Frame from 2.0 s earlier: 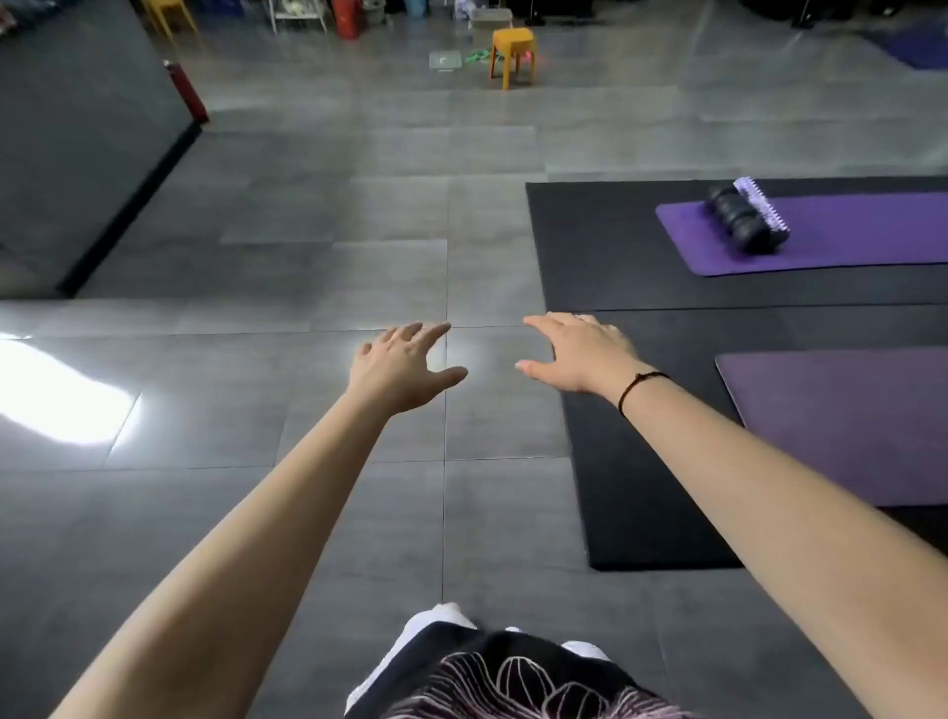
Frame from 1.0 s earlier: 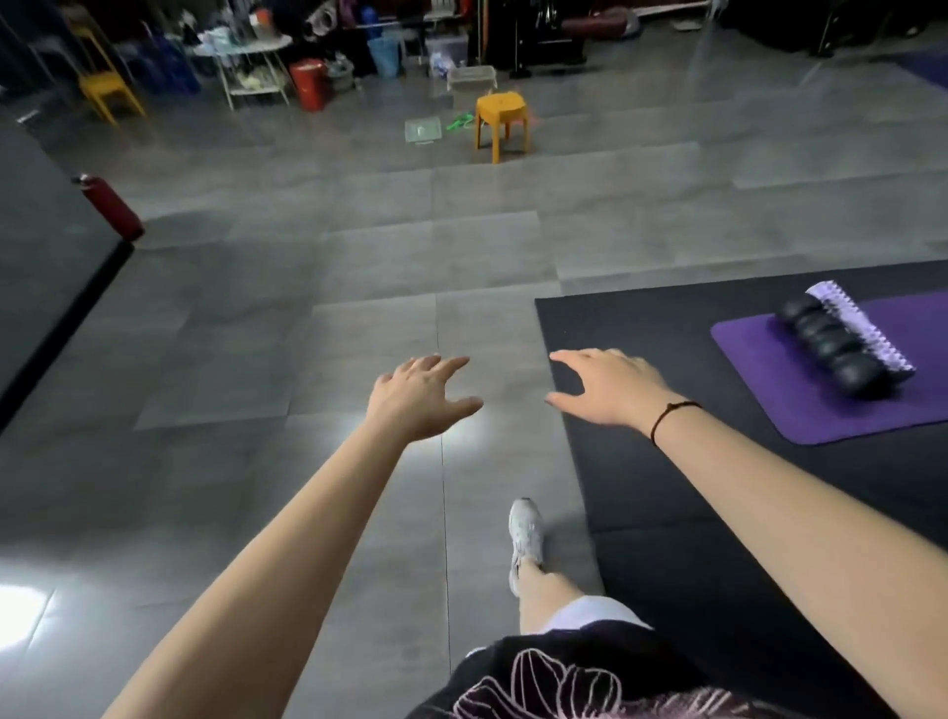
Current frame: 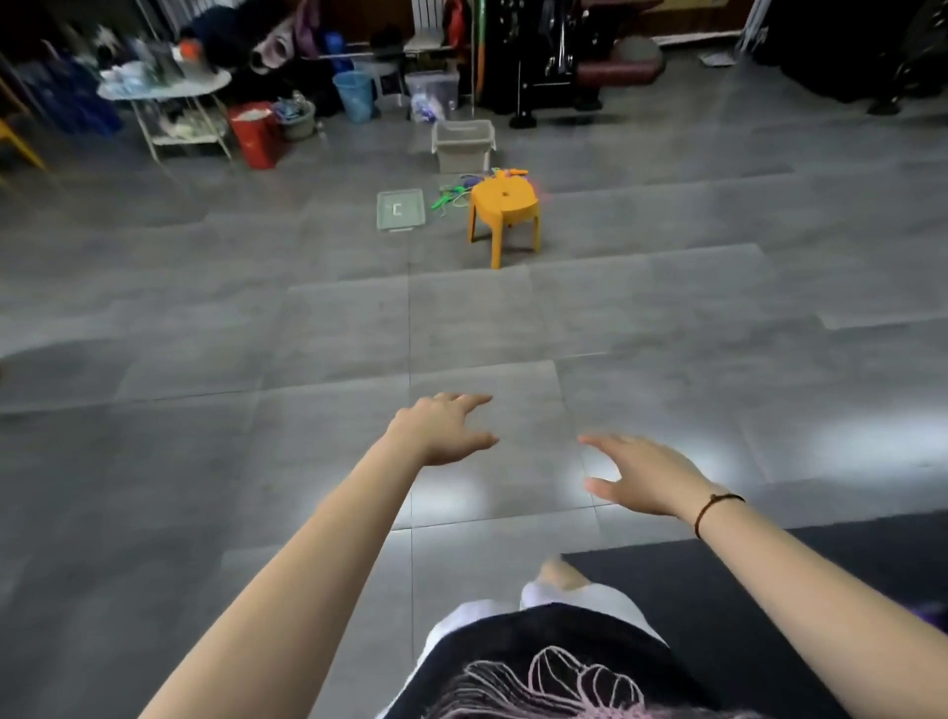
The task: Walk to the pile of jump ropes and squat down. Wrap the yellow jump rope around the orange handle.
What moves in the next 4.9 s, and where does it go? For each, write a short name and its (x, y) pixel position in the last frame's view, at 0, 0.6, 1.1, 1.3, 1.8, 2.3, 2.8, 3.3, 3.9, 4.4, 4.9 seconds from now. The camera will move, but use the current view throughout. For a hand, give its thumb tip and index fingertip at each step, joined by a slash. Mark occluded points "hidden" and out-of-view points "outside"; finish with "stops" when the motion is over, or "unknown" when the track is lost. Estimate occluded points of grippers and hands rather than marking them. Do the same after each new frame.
left hand: (494, 432)/(490, 389) (469, 141)/(459, 137) (477, 76)/(477, 72) (494, 69)/(496, 66) (474, 48)/(471, 49) (446, 39)/(447, 42) (480, 91)/(479, 93) (488, 125)/(487, 120) (501, 146)/(500, 146) (507, 158)/(506, 159) (511, 173)/(507, 180)
right hand: (582, 479)/(578, 432) (528, 159)/(525, 146) (531, 89)/(532, 83) (536, 80)/(537, 76) (520, 50)/(517, 50) (489, 37)/(489, 38) (493, 92)/(491, 93) (510, 124)/(509, 121) (511, 129)/(509, 129) (514, 115)/(511, 114) (512, 118)/(511, 119)

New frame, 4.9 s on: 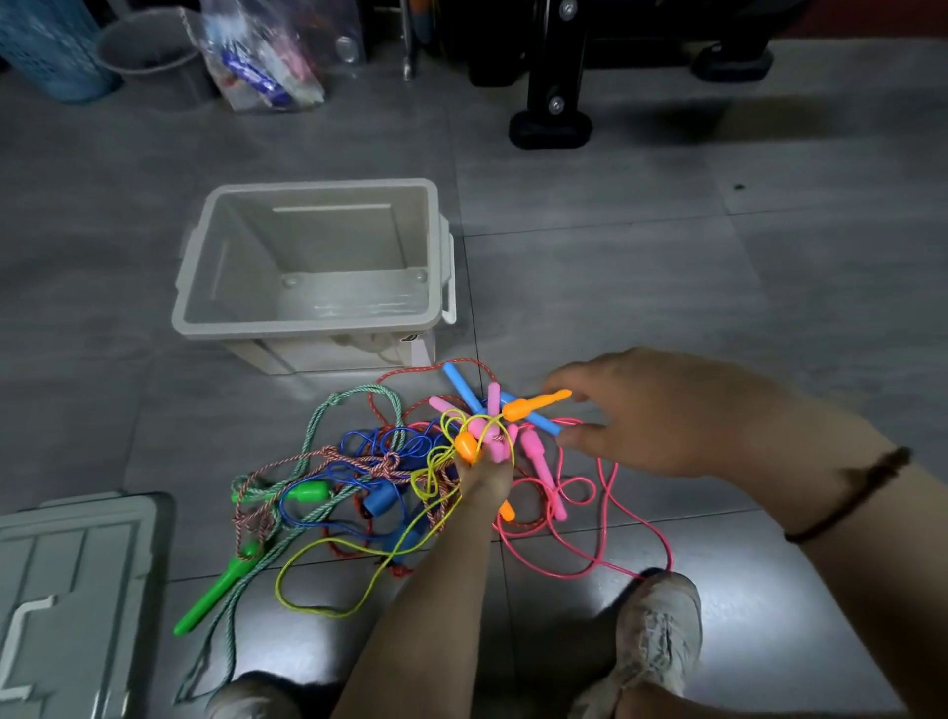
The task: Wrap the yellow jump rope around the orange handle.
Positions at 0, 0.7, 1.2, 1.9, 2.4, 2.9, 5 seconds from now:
yellow jump rope with orange handles: (474, 448) (410, 389) (353, 435) (238, 352) (205, 655) (33, 467) outside
left hand: (510, 450)/(494, 448) (370, 317)/(395, 356) (196, 503)/(255, 406) (220, 221)/(307, 197) unknown
right hand: (539, 423)/(523, 381) (519, 415)/(512, 237) (431, 311)/(411, 369) (78, 182)/(124, 151) (393, 195)/(321, 190) (259, 300)/(264, 259) (344, 344)/(366, 303)

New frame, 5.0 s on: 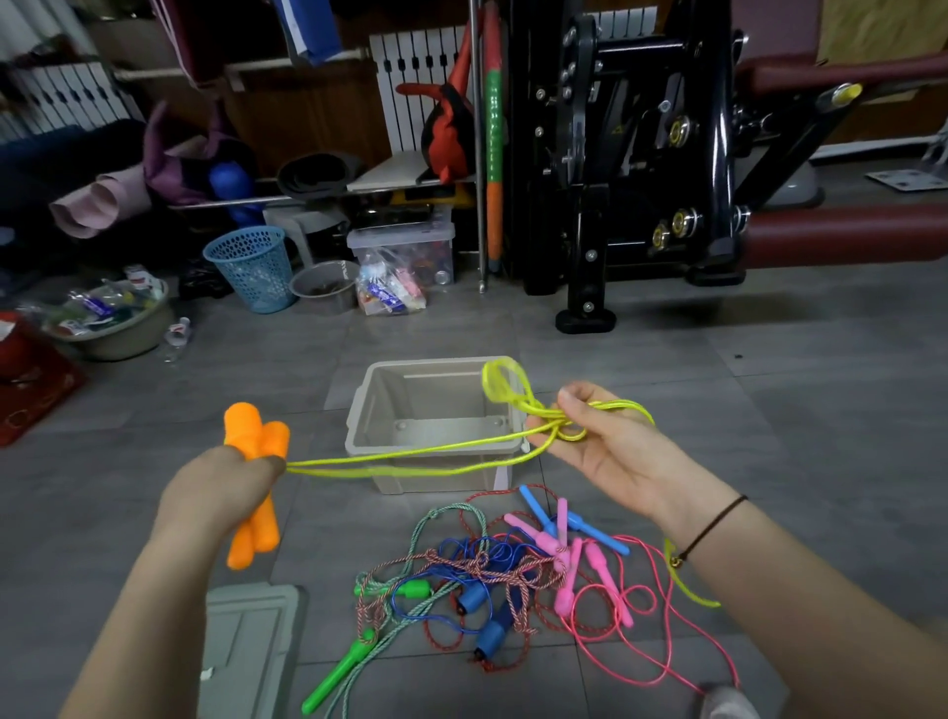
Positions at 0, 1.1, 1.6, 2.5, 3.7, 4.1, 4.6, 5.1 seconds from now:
yellow jump rope with orange handles: (281, 471) (450, 444) (302, 444) (353, 418) (434, 443) (334, 423) (358, 446) (450, 506)
left hand: (277, 447)/(259, 483) (481, 451)/(481, 445) (327, 429)/(317, 436) (383, 414)/(378, 401) (464, 447)/(451, 447) (366, 419)/(341, 437) (407, 439)/(403, 434) (495, 524)/(507, 516)
right hand: (550, 402)/(551, 394) (518, 392)/(510, 390) (589, 404)/(582, 417) (436, 425)/(430, 446) (463, 454)/(483, 493) (535, 443)/(542, 468) (583, 381)/(585, 348) (486, 458)/(436, 381)

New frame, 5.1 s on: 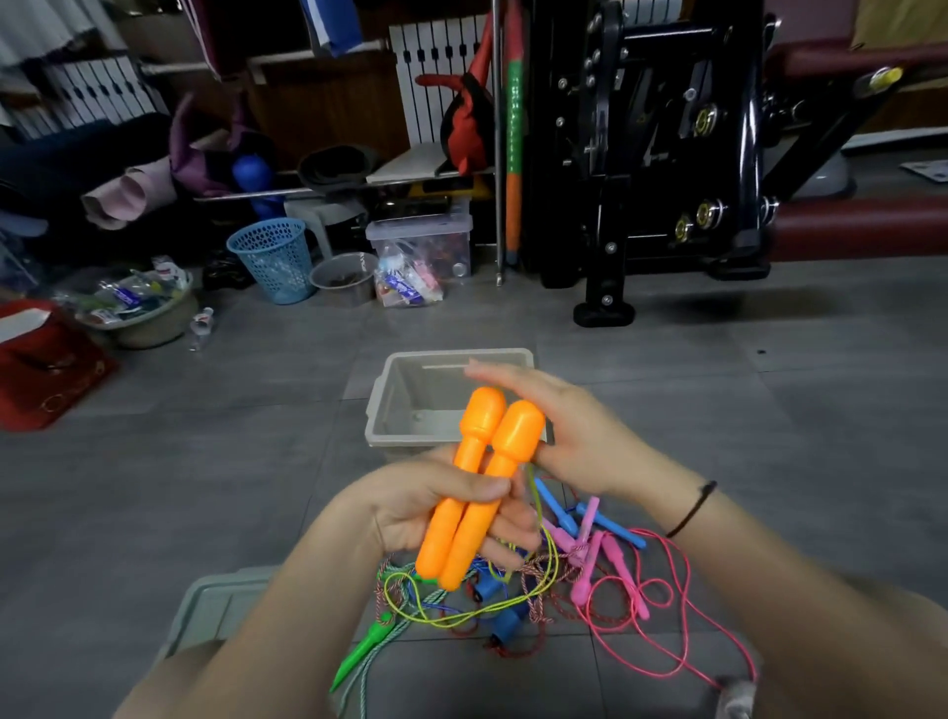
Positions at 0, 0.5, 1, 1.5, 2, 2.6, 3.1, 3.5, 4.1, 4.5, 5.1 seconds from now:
yellow jump rope with orange handles: (477, 489) (470, 535) (514, 475) (479, 418) (519, 539) (428, 395) (527, 547) (454, 429) (497, 488) (516, 507) (484, 429)
left hand: (523, 506)/(534, 500) (526, 519)/(537, 528) (533, 508)/(547, 526) (495, 454)/(507, 467) (502, 568)/(481, 569) (438, 428)/(448, 436) (499, 576)/(477, 565) (465, 480)/(468, 474) (480, 509)/(464, 501) (485, 528)/(490, 499) (481, 449)/(460, 449)
right hand: (511, 444)/(463, 367) (479, 461)/(450, 443) (528, 425)/(511, 356) (519, 449)/(506, 468) (522, 518)/(555, 513) (510, 445)/(507, 465) (519, 467)/(546, 485) (547, 435)/(561, 460) (506, 470)/(517, 497) (517, 457)/(536, 467) (504, 461)/(511, 480)

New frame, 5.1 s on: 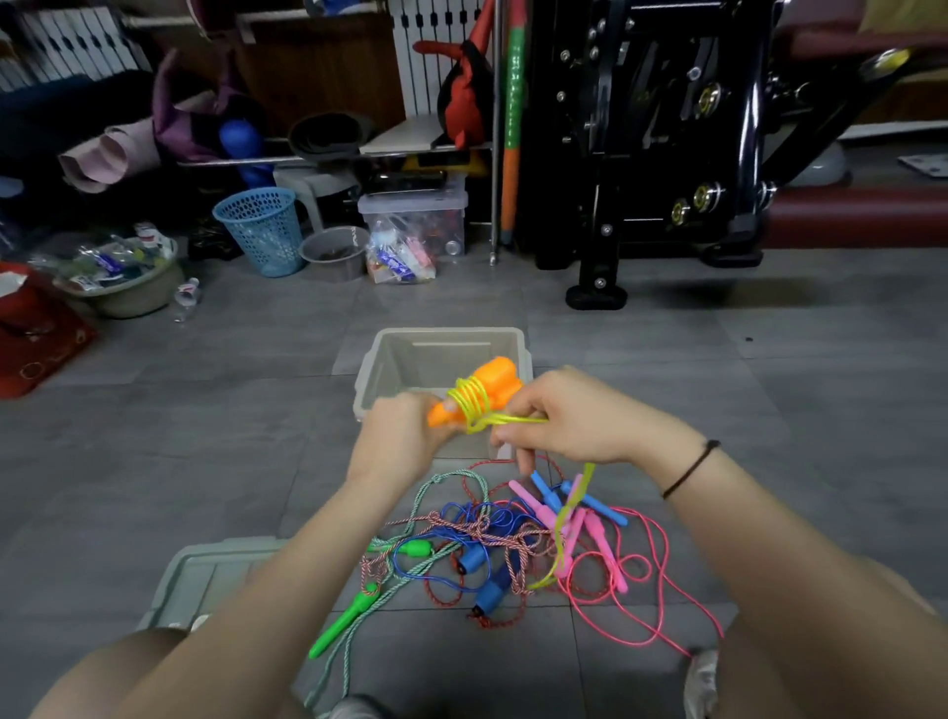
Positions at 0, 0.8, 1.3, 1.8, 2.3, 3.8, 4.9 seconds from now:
yellow jump rope with orange handles: (471, 400) (423, 351) (539, 473) (453, 374) (457, 384) (534, 475) (532, 473)
left hand: (468, 421)/(447, 421) (428, 387)/(423, 395) (503, 465)/(497, 451) (456, 422)/(452, 421) (426, 399)/(418, 397) (512, 468)/(517, 450) (507, 459)/(511, 446)
right hand: (490, 431)/(496, 450) (530, 416)/(525, 430) (506, 433)/(530, 448) (546, 414)/(554, 423) (535, 414)/(528, 417) (534, 396)/(525, 404) (513, 424)/(507, 422)

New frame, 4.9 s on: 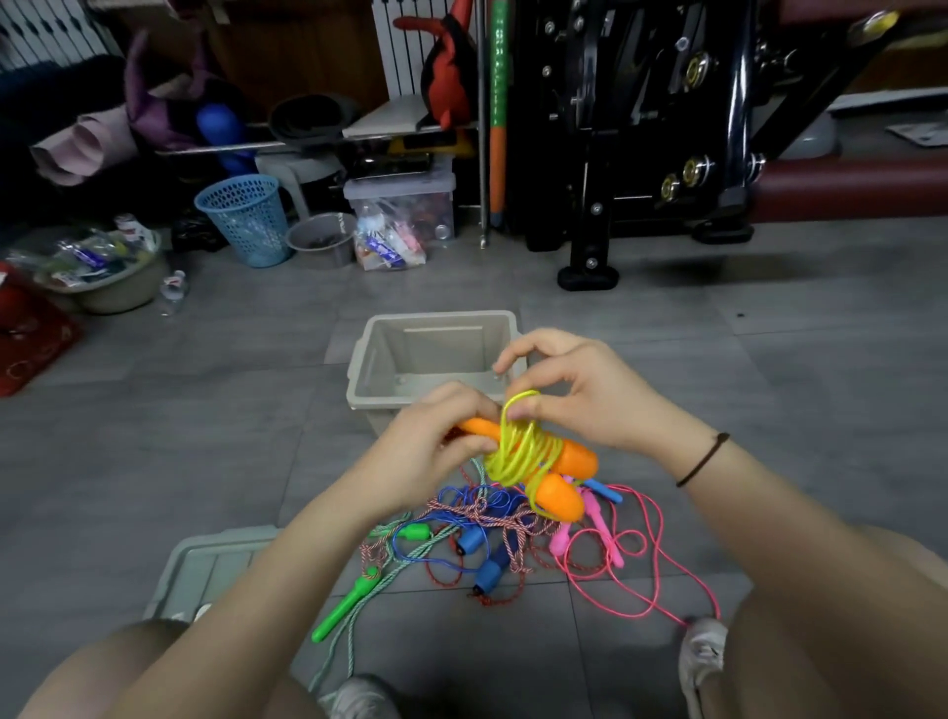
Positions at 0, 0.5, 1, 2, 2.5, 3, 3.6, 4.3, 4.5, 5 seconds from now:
yellow jump rope with orange handles: (523, 452) (476, 426) (479, 410) (495, 376) (477, 388) (465, 386) (455, 394) (476, 362) (500, 368) (521, 401)
left hand: (498, 440)/(502, 426) (456, 364)/(455, 348) (454, 342)/(449, 327) (469, 310)/(480, 285) (457, 318)/(462, 302) (442, 307)/(429, 298) (423, 324)/(417, 282) (445, 301)/(447, 295) (461, 338)/(462, 314) (487, 381)/(494, 361)
right hand: (503, 405)/(498, 402) (461, 386)/(464, 375) (453, 334)/(451, 327) (487, 315)/(505, 280) (477, 303)/(483, 280) (478, 301)/(471, 271) (458, 329)/(453, 269) (540, 356)/(506, 382) (590, 328)/(547, 361) (620, 325)/(579, 358)

